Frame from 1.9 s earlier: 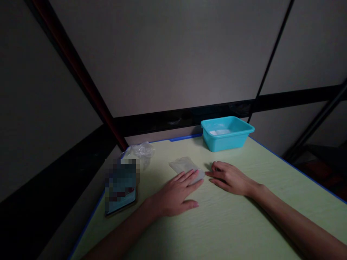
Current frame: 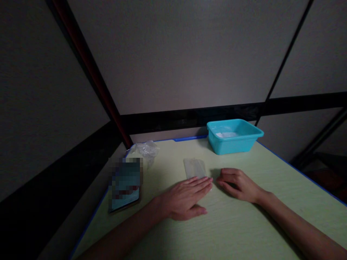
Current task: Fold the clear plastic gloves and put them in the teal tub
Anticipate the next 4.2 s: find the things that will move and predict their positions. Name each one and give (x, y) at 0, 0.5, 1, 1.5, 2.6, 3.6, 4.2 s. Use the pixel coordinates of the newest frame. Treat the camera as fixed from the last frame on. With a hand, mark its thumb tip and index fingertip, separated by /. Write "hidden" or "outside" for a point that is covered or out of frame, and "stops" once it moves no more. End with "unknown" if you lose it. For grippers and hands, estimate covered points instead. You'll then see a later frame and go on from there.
clear plastic glove: (195, 171) (198, 174) (198, 174) (196, 169) (196, 172) (198, 177) (202, 179)
left hand: (208, 215)/(216, 187) (216, 228)/(221, 194) (217, 232)/(220, 193) (215, 235)/(217, 200) (217, 237)/(220, 193) (216, 239)/(230, 209) (196, 188)/(198, 182)
right hand: (220, 182)/(220, 189) (220, 180)/(219, 186) (220, 181)/(212, 181) (197, 197)/(183, 181) (194, 153)/(187, 153) (197, 174)/(187, 175) (217, 194)/(218, 200)

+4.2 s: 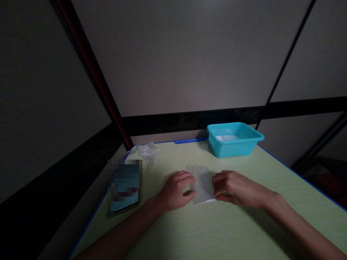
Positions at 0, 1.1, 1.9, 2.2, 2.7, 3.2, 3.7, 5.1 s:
clear plastic glove: (202, 183) (201, 184) (200, 178) (199, 174) (198, 170) (193, 173) (197, 174) (197, 173)
left hand: (195, 192)/(197, 185) (197, 197)/(198, 187) (193, 187)/(200, 184) (193, 180)/(195, 185) (190, 177)/(183, 158) (189, 176)/(182, 157) (194, 184)/(197, 168) (190, 182)/(192, 168)
right hand: (216, 199)/(218, 205) (216, 199)/(218, 205) (217, 200)/(204, 184) (207, 180)/(208, 184) (207, 166)/(207, 158) (192, 189)/(192, 167) (194, 190)/(195, 165) (201, 191)/(200, 166)

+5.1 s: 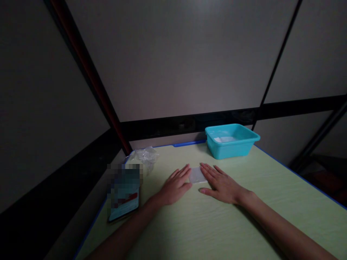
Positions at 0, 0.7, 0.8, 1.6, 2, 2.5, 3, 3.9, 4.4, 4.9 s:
clear plastic glove: (197, 175) (198, 178) (198, 179) (197, 176) (198, 174) (198, 177) (199, 176) (201, 173) (230, 129) (234, 130)
left hand: (191, 184)/(192, 170) (197, 194)/(201, 177) (197, 194)/(201, 177) (187, 181)/(193, 169) (190, 187)/(195, 172) (189, 179)/(190, 183) (191, 173)/(188, 178) (196, 183)/(191, 174) (209, 139)/(207, 144) (214, 138)/(211, 141)

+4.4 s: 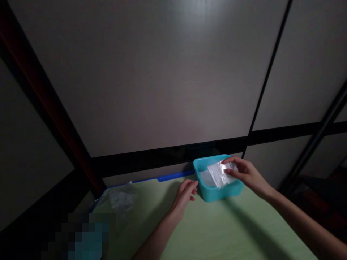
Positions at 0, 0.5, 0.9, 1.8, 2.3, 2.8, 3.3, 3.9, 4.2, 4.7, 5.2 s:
clear plastic glove: (221, 173) (225, 169) (230, 181) (225, 203) (224, 198) (226, 203) (226, 207) (224, 200) (210, 179) stops
teal plastic tub: (220, 178) (224, 176) (226, 192) (225, 198) (224, 198) (224, 199) (225, 199) (224, 197) (215, 190) (210, 181) (211, 181)
left hand: (198, 182)/(196, 186) (204, 178)/(201, 181) (197, 192)/(195, 194) (193, 197)/(191, 198) (193, 197)/(191, 196) (193, 196)/(192, 194) (193, 196)/(191, 194) (192, 195)/(191, 194) (188, 192)/(187, 192) (189, 180)/(185, 182) (186, 179)/(185, 182)
right hand: (226, 169)/(224, 165) (230, 163)/(226, 160) (232, 173)/(220, 163) (230, 197)/(210, 189) (226, 186)/(222, 190) (235, 195)/(227, 197) (225, 195)/(223, 196) (228, 186)/(222, 192) (235, 169)/(234, 164) (230, 170)/(228, 171) (231, 169)/(229, 168)

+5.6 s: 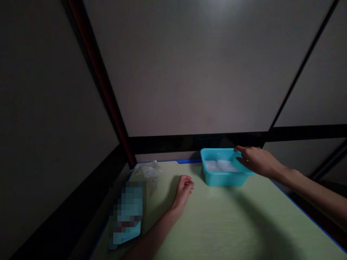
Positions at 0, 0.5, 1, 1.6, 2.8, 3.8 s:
clear plastic glove: (149, 173) (149, 173) (152, 172) (157, 175) (170, 171) (211, 224)
left hand: (193, 184)/(190, 181) (180, 190)/(177, 191) (182, 190)/(178, 191) (181, 196)/(180, 184) (165, 167)/(169, 158) (178, 173)/(197, 186)
right hand: (238, 157)/(235, 153) (169, 181)/(167, 175) (164, 178)/(164, 181) (174, 180)/(174, 184) (193, 203)/(192, 199) (218, 208)/(214, 183)

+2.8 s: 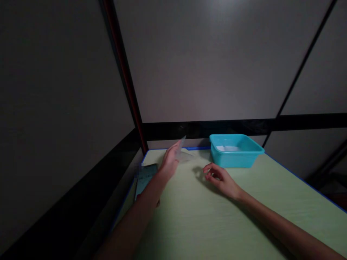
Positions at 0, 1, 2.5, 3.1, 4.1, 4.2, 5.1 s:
clear plastic glove: (182, 152) (223, 193) (219, 195) (227, 214) (227, 208) (230, 208) (226, 212)
left hand: (178, 146)/(181, 140) (190, 152)/(208, 163) unknown
right hand: (206, 176)/(204, 174) (230, 178)/(225, 160) (230, 181)/(227, 169) (257, 219)/(231, 185) (247, 196)/(245, 191) (237, 186)/(238, 184) (219, 182)/(212, 171)

